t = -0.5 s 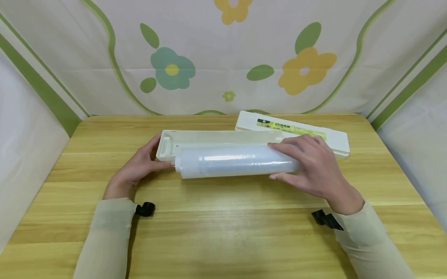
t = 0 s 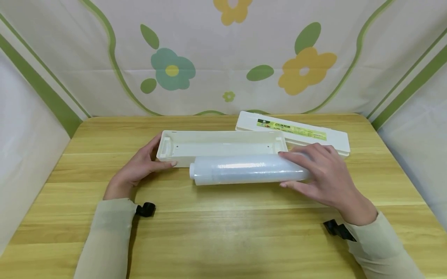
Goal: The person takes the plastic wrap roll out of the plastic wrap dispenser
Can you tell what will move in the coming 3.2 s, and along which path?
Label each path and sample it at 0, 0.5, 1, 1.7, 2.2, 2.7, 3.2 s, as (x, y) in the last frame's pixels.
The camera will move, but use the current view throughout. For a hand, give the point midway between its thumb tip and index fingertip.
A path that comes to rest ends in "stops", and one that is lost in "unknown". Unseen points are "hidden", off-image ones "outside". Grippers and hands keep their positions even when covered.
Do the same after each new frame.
clear plastic wrap roll: (251, 168) (262, 172) (265, 173) stops
right hand: (282, 171) (289, 175) (293, 176) stops

